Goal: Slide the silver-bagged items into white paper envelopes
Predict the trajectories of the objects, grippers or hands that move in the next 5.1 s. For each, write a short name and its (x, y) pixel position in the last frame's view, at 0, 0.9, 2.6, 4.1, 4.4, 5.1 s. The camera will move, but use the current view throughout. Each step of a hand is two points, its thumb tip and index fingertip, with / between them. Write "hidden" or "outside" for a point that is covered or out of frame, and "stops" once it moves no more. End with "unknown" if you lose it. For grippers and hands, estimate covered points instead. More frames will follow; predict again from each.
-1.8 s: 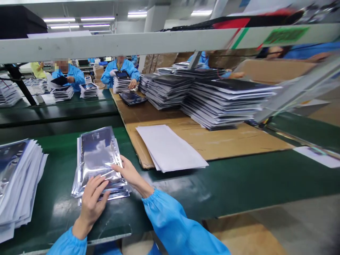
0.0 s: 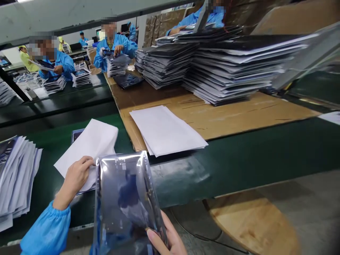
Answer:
silver-bagged item: hidden (119, 181) outside hidden hidden hidden
white paper envelope: (88, 149) (87, 158) (130, 232) (139, 252) (154, 226) (186, 172)
left hand: (89, 165)/(95, 162) (80, 201)/(80, 205) (96, 246)/(101, 250) unknown

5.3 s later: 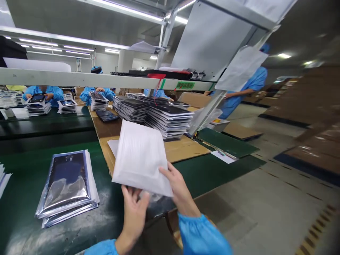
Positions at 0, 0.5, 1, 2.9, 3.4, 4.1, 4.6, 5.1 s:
white paper envelope: (141, 157) (133, 158) (133, 156) hidden hidden hidden hidden hidden
stack of filled white envelopes: (113, 147) (113, 147) (132, 145) hidden (38, 175) (109, 172) (119, 161) (125, 156)
right hand: (158, 166)/(157, 156) (146, 157)/(144, 157) (144, 155)/(143, 154) unknown

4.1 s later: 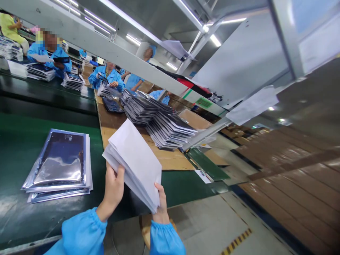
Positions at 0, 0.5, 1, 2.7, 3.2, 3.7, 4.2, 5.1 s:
stack of filled white envelopes: (134, 164) (132, 156) (132, 153) (138, 149) (138, 143) (134, 142) (140, 147) (140, 147)
filled white envelope: hidden hidden hidden (137, 171) (133, 169) (188, 169) (166, 164) (149, 174)
left hand: (121, 163)/(116, 154) (113, 153)/(103, 146) (127, 156)/(119, 152) (132, 148)/(124, 142) (129, 147)/(123, 139) (125, 145)/(119, 135) (150, 147)/(139, 125) (130, 148)/(125, 149)
right hand: (153, 181)/(143, 176) (144, 168)/(146, 163) (135, 161)/(140, 159) (160, 158)/(159, 156) (146, 165)/(146, 165) (200, 192)/(203, 197) (196, 188)/(196, 188) (158, 199)/(150, 188)

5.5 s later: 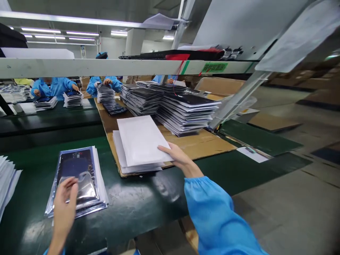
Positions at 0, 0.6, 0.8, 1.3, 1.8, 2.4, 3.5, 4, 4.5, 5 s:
filled white envelope: (143, 140) (142, 151) stops
silver-bagged item: (76, 175) (76, 175) (76, 180) (81, 176) (137, 203) (132, 229) hidden (121, 237) (112, 220) (113, 218)
white paper envelope: hidden hidden hidden hidden (79, 175) (83, 176) (84, 179) (84, 183) (82, 187) (82, 190)
left hand: (77, 184)/(74, 179) (56, 195)/(52, 200) (55, 194)/(54, 201) (62, 194)/(52, 189) (99, 183)/(98, 183) (63, 181)/(62, 178) (90, 186)/(84, 191) (64, 229)/(58, 228) (65, 246)/(66, 246) outside
right hand: (156, 146)/(155, 145) (117, 170)/(115, 166) (94, 184)/(93, 177) (96, 181)/(96, 176) (150, 217)/(150, 205) (151, 244)/(147, 225) unknown

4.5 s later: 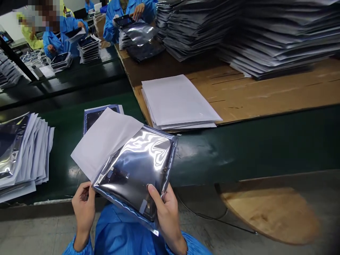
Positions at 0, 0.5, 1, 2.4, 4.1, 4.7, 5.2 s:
silver-bagged item: (138, 170) (139, 168) (150, 163) outside outside hidden hidden
white paper envelope: (104, 140) (104, 143) (116, 140) (144, 215) (153, 239) (151, 227) (157, 237)
left hand: (94, 184)/(95, 185) (94, 193)/(97, 194) (105, 190)/(105, 192) (114, 229)/(116, 227) (122, 254)/(120, 243) outside (124, 228)/(121, 212)
right hand: (149, 185)/(151, 179) (148, 183)/(149, 178) (146, 185)/(153, 174) (191, 232)/(180, 228) outside/(194, 253) (194, 247)/outside outside/(198, 227)

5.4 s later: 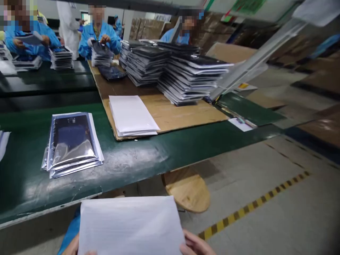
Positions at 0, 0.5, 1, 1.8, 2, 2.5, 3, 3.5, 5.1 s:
white paper envelope: (132, 228) (139, 105) (127, 113) (131, 107) (131, 106) (129, 114) stops
silver-bagged item: (72, 140) (72, 140) (72, 140) (72, 140) (72, 140) (72, 140) (72, 140) (70, 139) (107, 198)
right hand: (179, 246)/(166, 234) (161, 124)/(160, 118) (135, 123)/(139, 124) (145, 121)/(146, 117) (145, 121)/(147, 117) (138, 125)/(135, 128) (92, 153)/(93, 150) (93, 150)/(97, 141) (123, 212)/(119, 201)

